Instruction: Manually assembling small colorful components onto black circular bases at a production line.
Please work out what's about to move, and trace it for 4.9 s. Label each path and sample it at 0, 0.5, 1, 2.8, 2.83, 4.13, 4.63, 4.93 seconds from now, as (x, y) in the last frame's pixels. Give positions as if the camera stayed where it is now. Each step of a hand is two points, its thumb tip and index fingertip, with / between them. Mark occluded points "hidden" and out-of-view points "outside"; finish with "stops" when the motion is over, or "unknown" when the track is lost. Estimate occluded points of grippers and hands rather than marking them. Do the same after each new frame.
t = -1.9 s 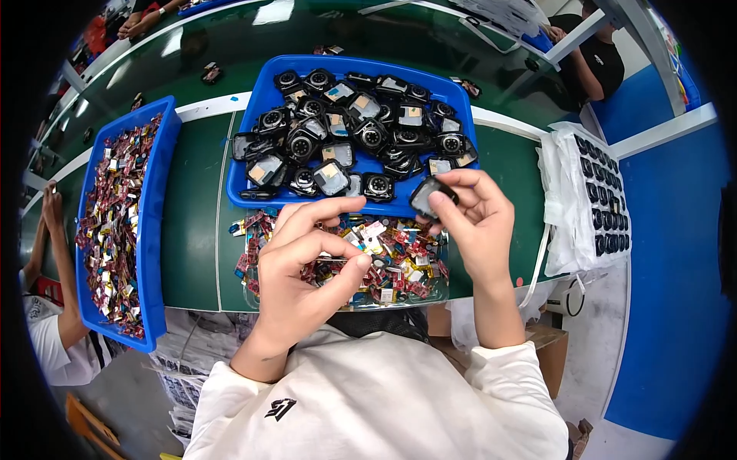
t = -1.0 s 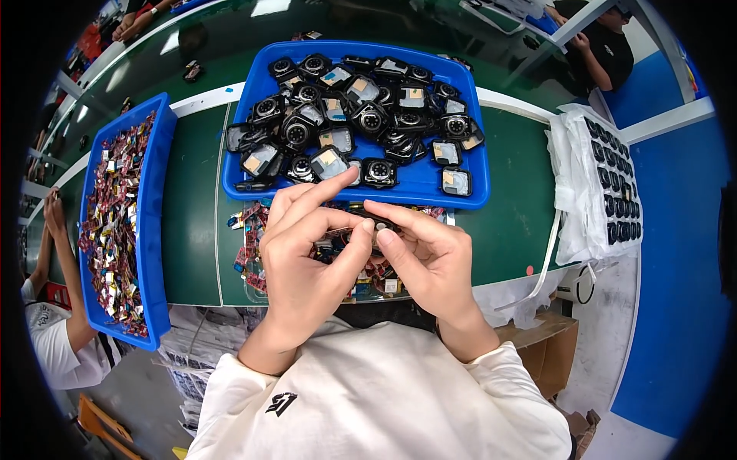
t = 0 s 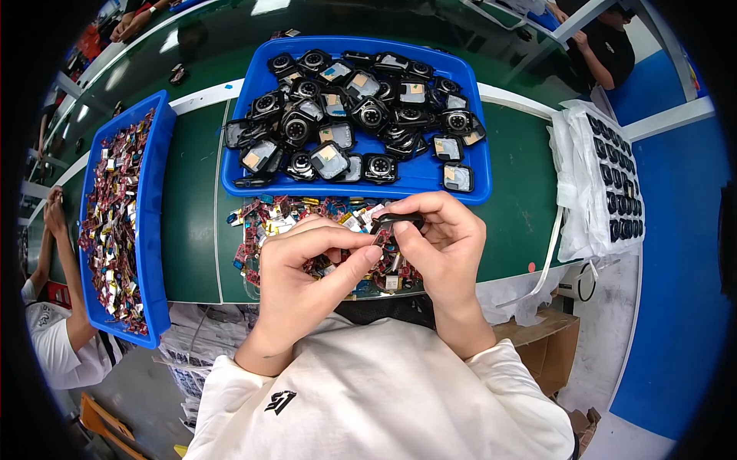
black watch case: (400, 221) (388, 230) (383, 249) (507, 74) stops
red circuit board with battery: (381, 238) (377, 235) (383, 268) (499, 68) stops
left hand: (374, 254)/(371, 241) (368, 243)/(359, 234) (373, 260)/(366, 249) (319, 238)/(307, 236) (322, 239)/(310, 239) (358, 261)/(339, 229) (351, 258)/(347, 253) (358, 267)/(351, 263)
right hand: (394, 223)/(392, 206) (381, 240)/(385, 215) (396, 283)/(391, 262) (458, 175)/(455, 156) (443, 201)/(439, 182) (374, 266)/(375, 224) (390, 258)/(401, 233) (364, 268)/(363, 239)

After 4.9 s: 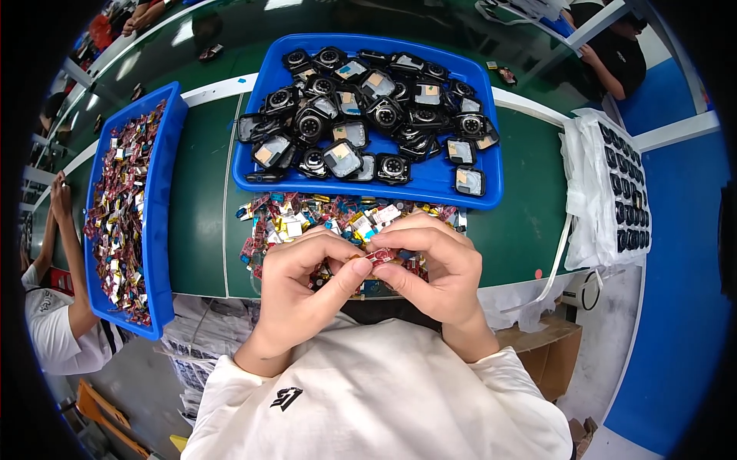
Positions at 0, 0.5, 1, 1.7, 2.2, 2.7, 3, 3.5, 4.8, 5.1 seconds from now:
black watch case: (469, 182) (469, 182) (469, 182) (469, 182) (467, 181) (467, 177) (404, 233) (380, 232) (403, 231) (388, 233)
red circuit board with battery: (379, 255) (383, 275) (373, 258) (388, 288) (382, 276) (380, 280) (348, 263) (335, 247) (387, 252) (382, 244)
left hand: (367, 267)/(360, 263) (379, 291)/(372, 268) (371, 266)/(368, 251) (378, 291)/(375, 278) (371, 278)/(368, 270) (375, 279)/(372, 274) (378, 257)/(374, 253) (363, 238)/(362, 232) (379, 270)/(373, 257) (372, 251)/(368, 247)
right hand: (373, 269)/(373, 239) (375, 279)/(382, 270) (393, 252)/(391, 244) (415, 261)/(415, 251) (465, 184)/(475, 155) (468, 183)/(473, 160) (405, 225)/(404, 196) (382, 236)/(380, 202) (398, 230)/(418, 206) (389, 243)/(404, 234)

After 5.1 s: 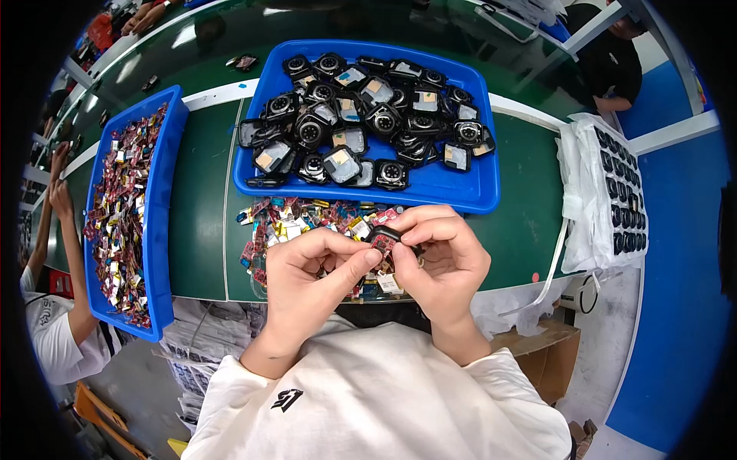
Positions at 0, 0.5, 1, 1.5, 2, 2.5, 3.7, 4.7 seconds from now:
black watch case: (389, 236) (395, 242) (406, 267) (517, 78) (512, 82) stops
red circuit board with battery: (383, 246) (391, 257) (401, 282) (516, 70) (503, 75) stops
red circuit board with battery: hidden hidden hidden hidden hidden hidden (404, 194) (377, 249)
left hand: (374, 253)/(369, 249) (381, 254)/(367, 240) (387, 280)/(388, 250) (339, 242)/(336, 229) (353, 232)/(350, 217) (341, 224)/(336, 215) (384, 240)/(371, 204) (365, 252)/(367, 235)
right hand: (390, 245)/(405, 237) (397, 248)/(406, 234) (423, 292)/(417, 284) (522, 87)/(522, 79) (520, 87)/(522, 84) (508, 71)/(501, 66) (408, 201)/(413, 192) (387, 248)/(385, 238)

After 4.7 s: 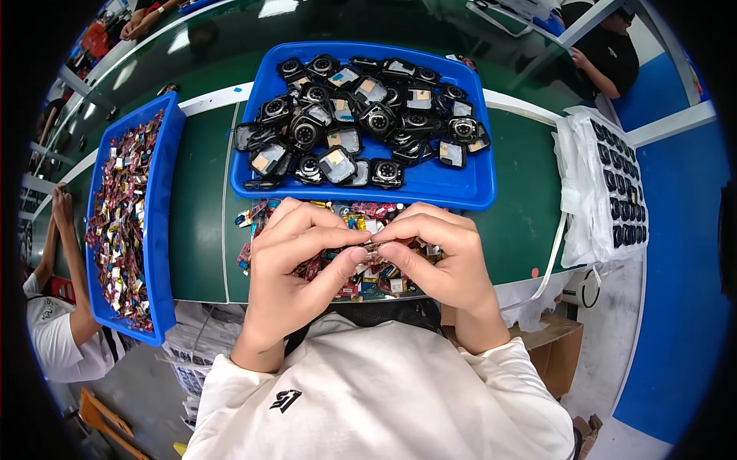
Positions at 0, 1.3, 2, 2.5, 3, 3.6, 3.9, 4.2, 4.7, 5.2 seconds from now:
black watch case: (336, 164) (336, 164) (336, 164) (336, 164) (346, 168) (371, 227) (367, 228) (368, 227) (391, 224) (392, 233)
red circuit board with battery: (371, 250) (379, 255) (383, 276) (334, 245) (297, 245) (330, 245) (327, 242) (332, 244) (365, 243) (377, 243)
left hand: (359, 253)/(360, 236) (369, 264)/(365, 257) (372, 273)/(371, 263) (337, 246)/(333, 240) (328, 234)/(324, 231) (357, 231)/(355, 225) (355, 227)/(351, 225) (356, 227)/(351, 223) (362, 249)/(356, 238) (371, 253)/(367, 248)
right hand: (381, 249)/(379, 238) (389, 254)/(385, 234) (397, 267)/(393, 268) (395, 233)/(393, 225) (346, 167)/(335, 146) (374, 234)/(364, 201) (371, 232)/(365, 202) (374, 226)/(367, 207) (392, 221)/(393, 202) (384, 237)/(394, 226)

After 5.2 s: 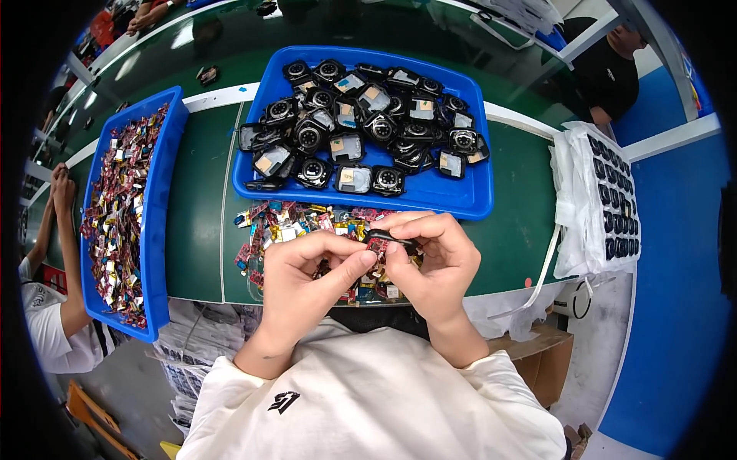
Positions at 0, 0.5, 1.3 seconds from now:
black watch case: (393, 240) (391, 254) (520, 97)
red circuit board with battery: (378, 250) (382, 271) (511, 94)
left hand: (371, 259)/(367, 254) (370, 262)/(358, 257) (342, 237)/(336, 233)
right hand: (384, 244)/(395, 234) (398, 252)/(396, 233) (524, 92)/(527, 95)

